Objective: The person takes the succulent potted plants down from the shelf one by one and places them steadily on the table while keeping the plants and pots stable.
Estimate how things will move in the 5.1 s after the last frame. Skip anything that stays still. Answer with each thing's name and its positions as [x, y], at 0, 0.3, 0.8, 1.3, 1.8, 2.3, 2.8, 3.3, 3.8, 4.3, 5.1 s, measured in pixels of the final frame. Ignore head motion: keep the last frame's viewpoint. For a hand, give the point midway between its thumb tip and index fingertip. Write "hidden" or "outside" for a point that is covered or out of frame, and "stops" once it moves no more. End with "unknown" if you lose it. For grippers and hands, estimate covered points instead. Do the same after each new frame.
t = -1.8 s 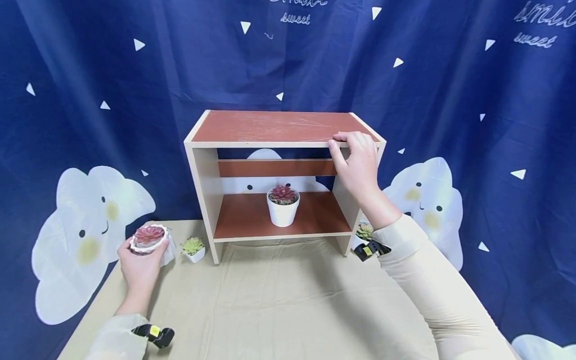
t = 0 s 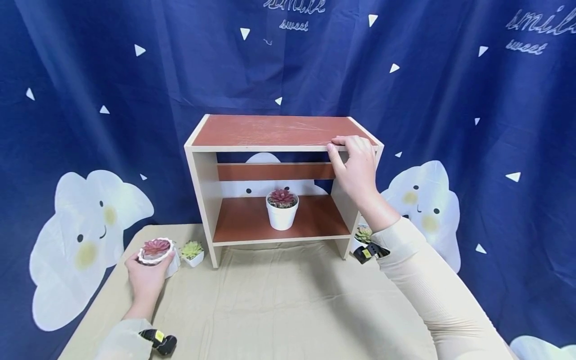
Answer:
left hand: [149, 254] [150, 255] [150, 254] [151, 256] [149, 258] [144, 258] [142, 255] [144, 251] [147, 241] [154, 234] [161, 214]

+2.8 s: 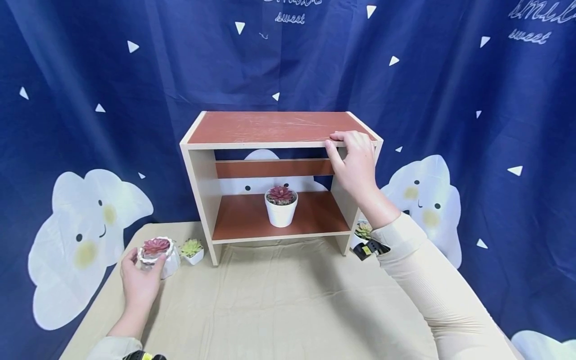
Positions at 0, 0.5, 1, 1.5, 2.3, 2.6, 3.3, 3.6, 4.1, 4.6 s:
left hand: [141, 254] [143, 250] [145, 240] [151, 233] [158, 213] [164, 202] [174, 181] [181, 177] [190, 167] [200, 160]

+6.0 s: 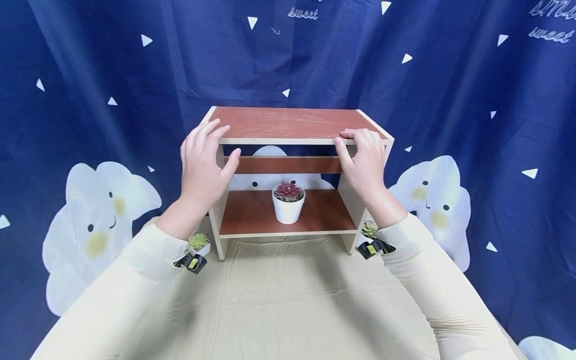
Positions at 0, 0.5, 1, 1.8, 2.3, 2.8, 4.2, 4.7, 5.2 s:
left hand: [230, 137] [241, 134] [244, 138] stops
right hand: [337, 135] [337, 135] [337, 135] [338, 135] [338, 136] [338, 135] [340, 140] [338, 149] [333, 156]

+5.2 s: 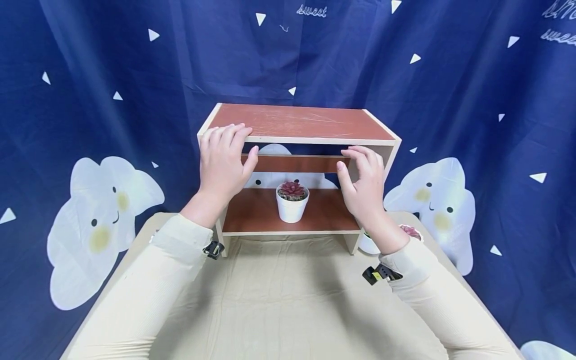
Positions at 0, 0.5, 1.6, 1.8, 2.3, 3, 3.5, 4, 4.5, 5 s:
right hand: [341, 156] [333, 165] [315, 180] [312, 182] [307, 186] [302, 191] [299, 193] [298, 193] stops

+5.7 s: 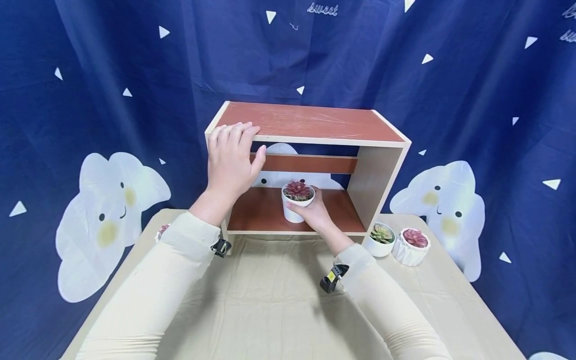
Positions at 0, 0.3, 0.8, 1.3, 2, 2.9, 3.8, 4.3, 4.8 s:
red succulent in smooth white pot: [298, 202] [298, 203] [298, 204] [299, 207] [301, 211] [307, 214] [313, 217] [322, 218] [330, 219]
right hand: [298, 195] [298, 195] [298, 197] [299, 201] [302, 205] [308, 208] [313, 212] [322, 213] [331, 214]

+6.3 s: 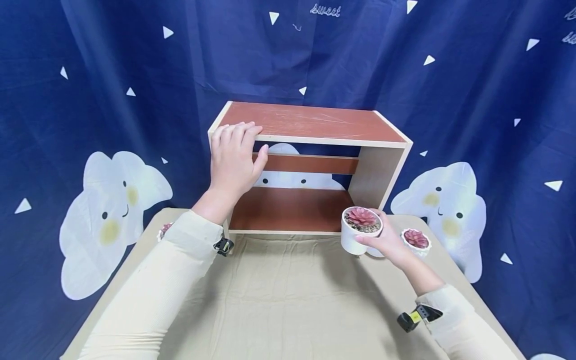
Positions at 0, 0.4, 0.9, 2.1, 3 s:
red succulent in smooth white pot: [360, 229] [371, 232] [383, 236] [397, 249] [398, 256]
right hand: [362, 226] [373, 229] [385, 233] [399, 246] [402, 252]

